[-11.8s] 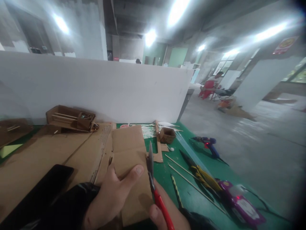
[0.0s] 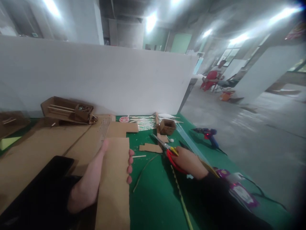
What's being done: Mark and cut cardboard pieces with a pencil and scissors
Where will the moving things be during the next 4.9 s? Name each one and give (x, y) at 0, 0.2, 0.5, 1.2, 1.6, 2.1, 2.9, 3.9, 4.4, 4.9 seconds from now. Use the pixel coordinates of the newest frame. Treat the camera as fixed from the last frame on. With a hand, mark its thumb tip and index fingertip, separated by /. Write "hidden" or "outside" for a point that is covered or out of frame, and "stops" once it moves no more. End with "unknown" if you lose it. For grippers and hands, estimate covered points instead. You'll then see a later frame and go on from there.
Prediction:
wide rectangular cardboard strip: (115, 182) (110, 184) (112, 184) (128, 182) stops
thin cardboard sliver: (143, 170) (143, 170) (141, 169) (135, 168) (72, 107) hidden hidden hidden hidden hidden
left hand: (111, 141)/(132, 153) (107, 146)/(128, 158) (110, 146)/(129, 155) (129, 174)/(136, 169) (64, 107)/(66, 106) (84, 103)/(83, 99) (89, 109)/(89, 105) unknown
right hand: (172, 153)/(176, 156) (170, 154)/(169, 150) (149, 167)/(146, 170) (140, 172)/(137, 175) (143, 164)/(139, 158) (144, 165)/(139, 161) (143, 166)/(139, 160) stops

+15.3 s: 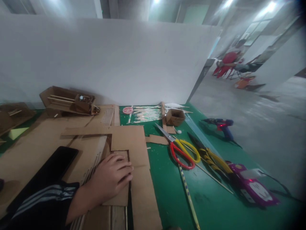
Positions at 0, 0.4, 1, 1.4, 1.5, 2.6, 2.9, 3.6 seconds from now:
wide rectangular cardboard strip: (144, 195) (164, 199) (142, 140) (98, 150) (97, 150) (93, 148) stops
notched cardboard piece with long thin arm: (128, 141) (128, 141) (128, 141) (128, 141) (128, 141) (132, 146) stops
left hand: (131, 174)/(135, 170) (128, 173)/(135, 168) (126, 172)/(128, 171) (125, 173)/(120, 162) (123, 175)/(120, 160) (120, 176)/(128, 162) stops

